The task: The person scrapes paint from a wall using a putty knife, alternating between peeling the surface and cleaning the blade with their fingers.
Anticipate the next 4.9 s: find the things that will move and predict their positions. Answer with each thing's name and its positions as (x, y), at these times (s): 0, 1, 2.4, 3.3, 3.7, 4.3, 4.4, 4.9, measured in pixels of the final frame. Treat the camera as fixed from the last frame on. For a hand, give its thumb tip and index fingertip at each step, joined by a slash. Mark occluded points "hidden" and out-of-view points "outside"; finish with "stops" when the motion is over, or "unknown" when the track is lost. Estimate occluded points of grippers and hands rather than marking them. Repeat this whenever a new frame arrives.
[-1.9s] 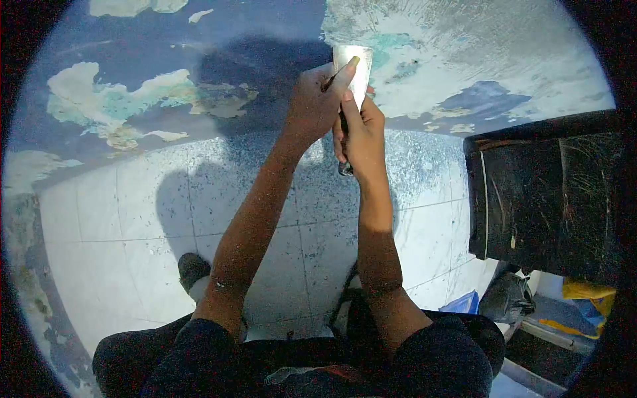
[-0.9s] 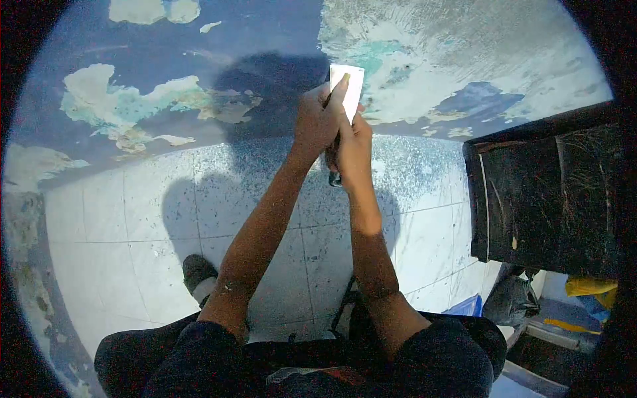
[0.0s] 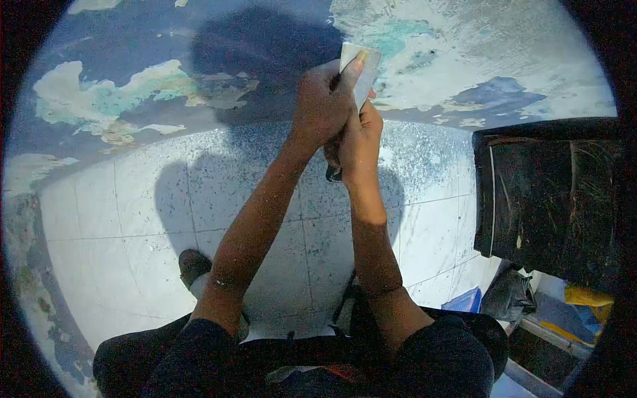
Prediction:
metal putty knife with black handle: (354, 101) (360, 99) (360, 99) (360, 104) (345, 75) (355, 102) (356, 103) (367, 99)
left hand: (361, 62)/(361, 79) (367, 57)/(372, 78) (362, 58)/(372, 84) (361, 56)/(373, 84) (343, 20)/(359, 51) (363, 59)/(365, 80) (365, 62)/(367, 83) (366, 55)/(380, 83)
right hand: (348, 94)/(333, 98) (352, 94)/(335, 98) (351, 92)/(339, 99) (346, 96)/(346, 91) (331, 67)/(324, 71) (344, 98)/(336, 94) (345, 100)/(338, 96) (354, 95)/(350, 100)

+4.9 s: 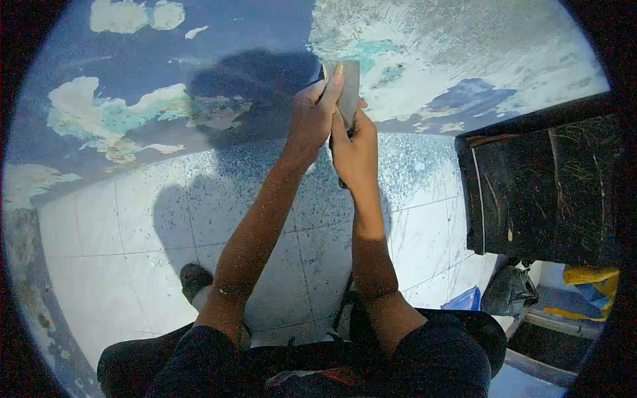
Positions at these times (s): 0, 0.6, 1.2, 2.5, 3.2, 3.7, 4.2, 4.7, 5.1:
metal putty knife with black handle: (344, 112) (352, 109) (332, 111) (325, 109) (340, 70) (356, 109) (365, 100) stops
left hand: (341, 75)/(355, 98) (343, 71)/(361, 93) (323, 71)/(339, 92) (327, 61)/(334, 86) (345, 19)/(340, 39) (346, 72)/(350, 93) (342, 65)/(359, 76) (337, 69)/(353, 83) (335, 64)/(352, 79)
right hand: (333, 111)/(331, 115) (339, 107)/(337, 109) (321, 108)/(319, 102) (309, 107)/(305, 102) (320, 70)/(319, 53) (349, 108)/(351, 92) (358, 106)/(363, 90) (347, 105)/(349, 86) (356, 104)/(357, 96)

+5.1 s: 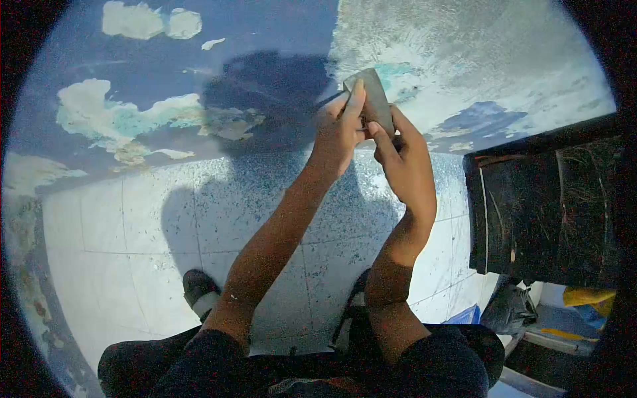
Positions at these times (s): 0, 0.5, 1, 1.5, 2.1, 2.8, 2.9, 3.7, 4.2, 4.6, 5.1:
metal putty knife with black handle: (382, 121) (376, 114) (348, 134) (338, 128) (335, 132) (383, 47) (414, 56) (331, 133) (344, 117) (348, 136) (352, 133)
left hand: (352, 83)/(368, 99) (345, 80)/(361, 100) (337, 97)/(343, 100) (336, 92)/(340, 108) (331, 89)/(328, 116) (391, 7)/(387, 32) (430, 3)/(424, 35) (336, 89)/(345, 109) (351, 69)/(360, 96) (349, 95)/(356, 118) (352, 93)/(357, 113)
right hand: (371, 126)/(372, 117) (367, 122)/(367, 111) (338, 128)/(340, 113) (324, 129)/(322, 113) (322, 127)/(324, 113) (367, 52)/(365, 32) (410, 65)/(406, 39) (319, 148)/(331, 126) (327, 137)/(332, 117) (334, 149)/(340, 128) (345, 140)/(348, 119)

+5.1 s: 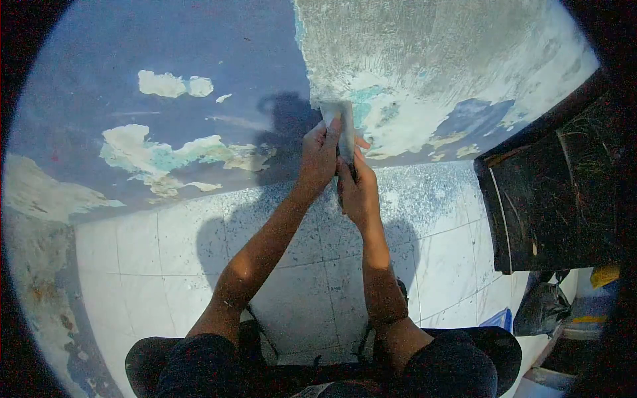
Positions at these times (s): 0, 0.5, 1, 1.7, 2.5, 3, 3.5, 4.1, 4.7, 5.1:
metal putty knife with black handle: (345, 153) (330, 113) (350, 146) (344, 130) (338, 150) (333, 158) (332, 133) (331, 150) stops
left hand: (337, 119)/(347, 135) (317, 70)/(340, 94) (341, 121)/(349, 133) (334, 101)/(340, 123) (331, 118)/(333, 132) (326, 126)/(332, 137) (328, 104)/(327, 106) (323, 109)/(323, 130) (325, 116)/(323, 129) (328, 108)/(328, 130)
right hand: (341, 160)/(341, 142) (325, 131)/(326, 112) (349, 155)/(345, 170) (340, 145)/(333, 147) (330, 160)/(327, 149) (325, 165)/(330, 149) (326, 141)/(328, 123) (322, 153)/(328, 133) (322, 159)/(322, 144) (323, 159)/(324, 142)

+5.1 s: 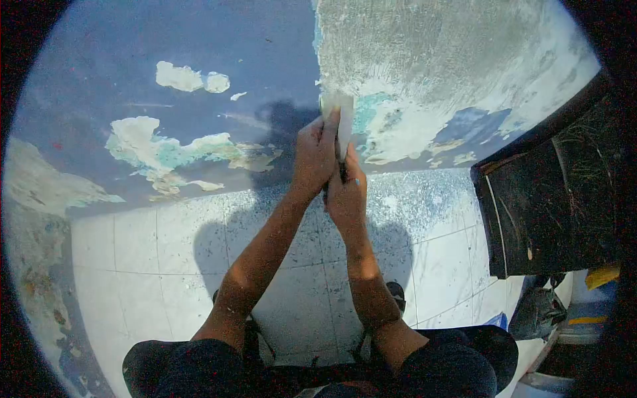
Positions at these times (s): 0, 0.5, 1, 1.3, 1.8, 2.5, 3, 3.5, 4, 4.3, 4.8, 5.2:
metal putty knife with black handle: (341, 152) (346, 121) (339, 147) (341, 146) (340, 146) (342, 140) (341, 140) (344, 125) (343, 88) (342, 132) (343, 114) (343, 130)
left hand: (338, 111)/(336, 132) (340, 73)/(345, 103) (334, 109)/(337, 130) (334, 101)/(337, 130) (335, 103)/(335, 130) (337, 91)/(338, 120) (335, 93)/(340, 121) (340, 76)/(346, 104) (335, 24)/(351, 66) (336, 76)/(344, 109) (334, 53)/(338, 87) (346, 76)/(333, 88)
right hand: (329, 160)/(330, 144) (340, 131)/(340, 110) (333, 154)/(336, 135) (332, 154)/(334, 138) (329, 160)/(335, 136) (331, 147)/(329, 130) (331, 149)/(330, 135) (333, 134)/(337, 118) (330, 101)/(334, 77) (330, 136)/(339, 112) (332, 120)/(342, 95) (328, 131)/(346, 102)

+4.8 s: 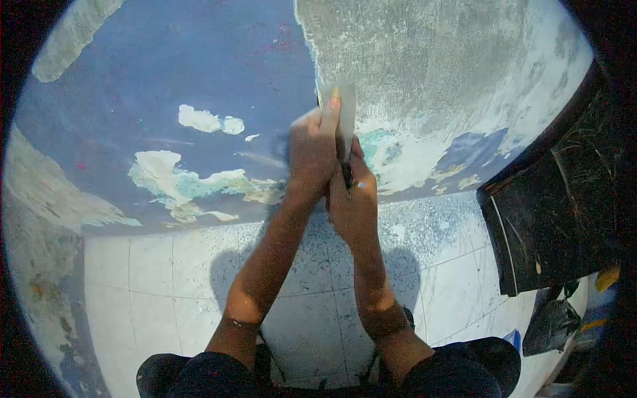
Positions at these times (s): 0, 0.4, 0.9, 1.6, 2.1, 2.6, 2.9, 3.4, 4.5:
metal putty knife with black handle: (344, 153) (345, 166) (348, 151) (348, 128) (343, 144) (343, 120) (342, 146) stops
left hand: (333, 99)/(339, 128) (345, 118)/(335, 128) (347, 110)/(339, 104) (338, 72)/(349, 108) (342, 93)/(342, 97) (339, 59)/(341, 89) (338, 86)/(345, 118) (336, 75)/(349, 113) (335, 79)/(351, 116)
right hand: (335, 159)/(343, 135) (332, 168)/(348, 141) (339, 161)/(346, 137) (338, 140)/(347, 113) (328, 155)/(341, 133) (333, 128)/(338, 104) (333, 156)/(344, 132) (337, 143)/(348, 117) (336, 152)/(335, 137)

